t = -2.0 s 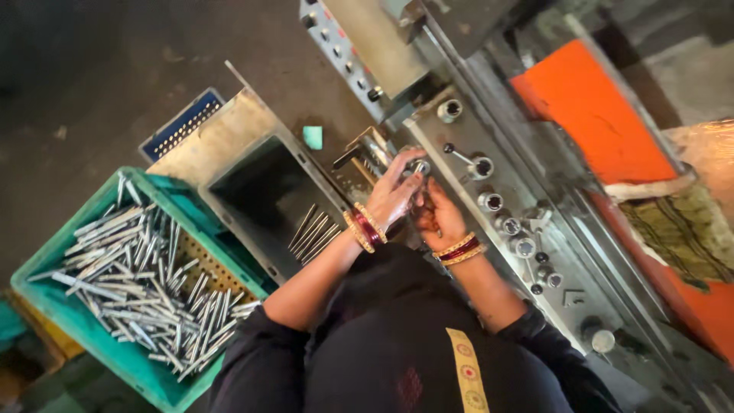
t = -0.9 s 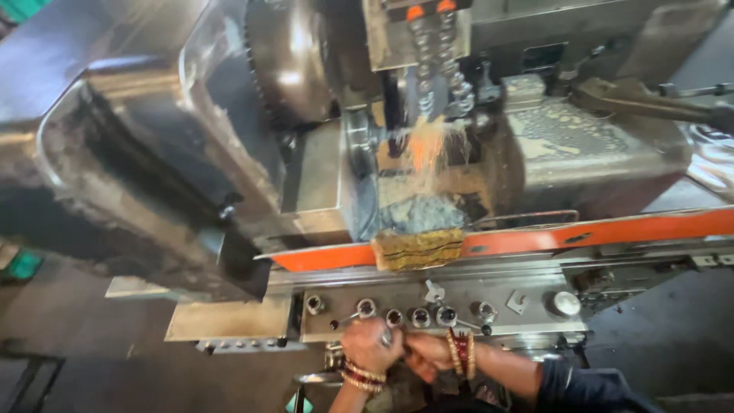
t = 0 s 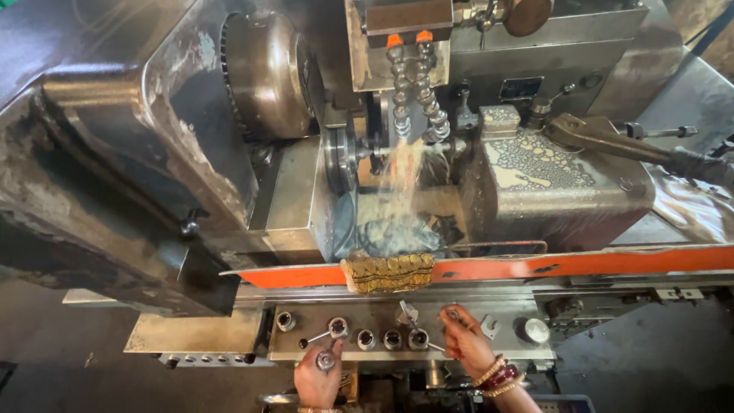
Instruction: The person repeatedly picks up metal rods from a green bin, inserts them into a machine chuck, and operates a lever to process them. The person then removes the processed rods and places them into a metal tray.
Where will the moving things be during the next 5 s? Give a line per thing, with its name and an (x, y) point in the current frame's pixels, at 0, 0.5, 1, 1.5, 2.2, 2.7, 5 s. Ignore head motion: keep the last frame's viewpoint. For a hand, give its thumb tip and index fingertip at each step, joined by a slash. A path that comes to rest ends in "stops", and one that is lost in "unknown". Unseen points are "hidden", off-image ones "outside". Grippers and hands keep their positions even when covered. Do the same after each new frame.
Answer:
steel rod: (326, 361) (327, 360) (332, 361) (334, 364) (348, 366) (373, 173) hidden
ring-shaped metal drive dog: (326, 361) (327, 362) (332, 361) (334, 364) (348, 367) (373, 172) hidden
left hand: (339, 343)/(327, 357) (342, 344)/(329, 364) (347, 345)/(332, 362) (349, 349)/(334, 368) (365, 351)/(349, 365) (399, 179)/(390, 201) (400, 134)/(399, 141)
right hand: (446, 317)/(443, 320) (445, 326)/(442, 331) (447, 329)/(446, 334) (445, 333)/(443, 337) (449, 335)/(446, 339) (616, 194)/(616, 182) unknown

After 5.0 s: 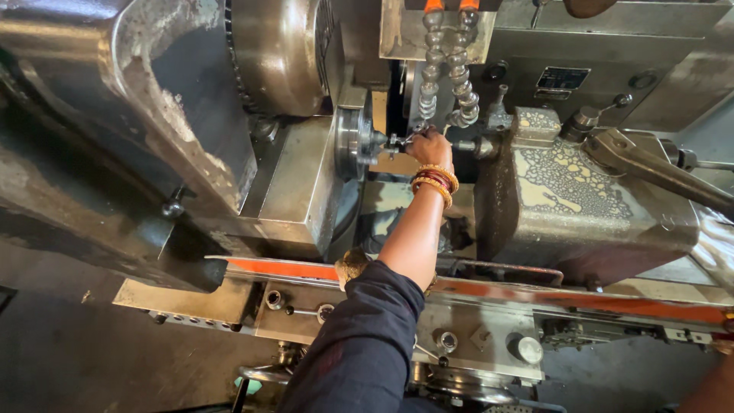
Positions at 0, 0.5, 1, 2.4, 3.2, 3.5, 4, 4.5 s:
steel rod: hidden (447, 137) (423, 150) hidden (421, 131) (421, 131) hidden hidden
steel rod: hidden hidden (430, 166) (216, 327) (206, 411) (221, 395) outside hidden
ring-shaped metal drive dog: hidden (414, 129) (394, 141) hidden (382, 129) hidden hidden hidden
ring-shaped metal drive dog: (395, 143) hidden hidden (225, 320) (252, 359) (260, 371) (273, 399) (263, 307)
left hand: (430, 124)/(427, 131) (425, 116)/(428, 118) (406, 135)/(411, 144) (245, 346)/(216, 362) (221, 403)/(209, 398) (243, 390)/(228, 373) (249, 410)/(253, 389) outside

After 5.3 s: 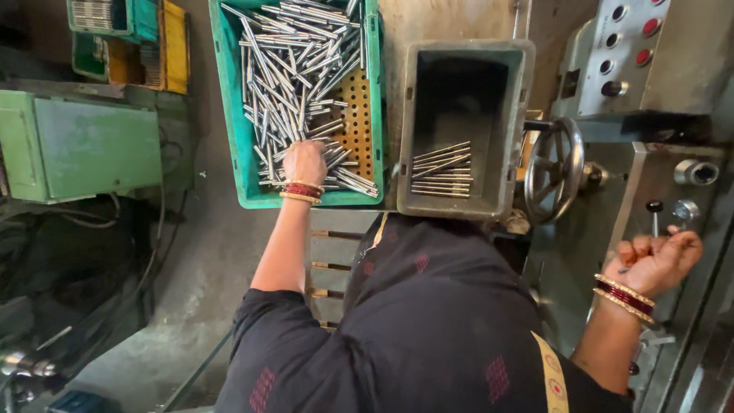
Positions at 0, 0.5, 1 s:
steel rod: hidden (506, 164) (583, 209)
ring-shaped metal drive dog: (685, 212) (632, 209) (641, 225)
left hand: (324, 154)/(322, 153) (482, 165)/(504, 154) (634, 183)/(647, 173)
right hand: (691, 237)/(679, 239) (643, 233)/(635, 233) (648, 249)/(631, 248)

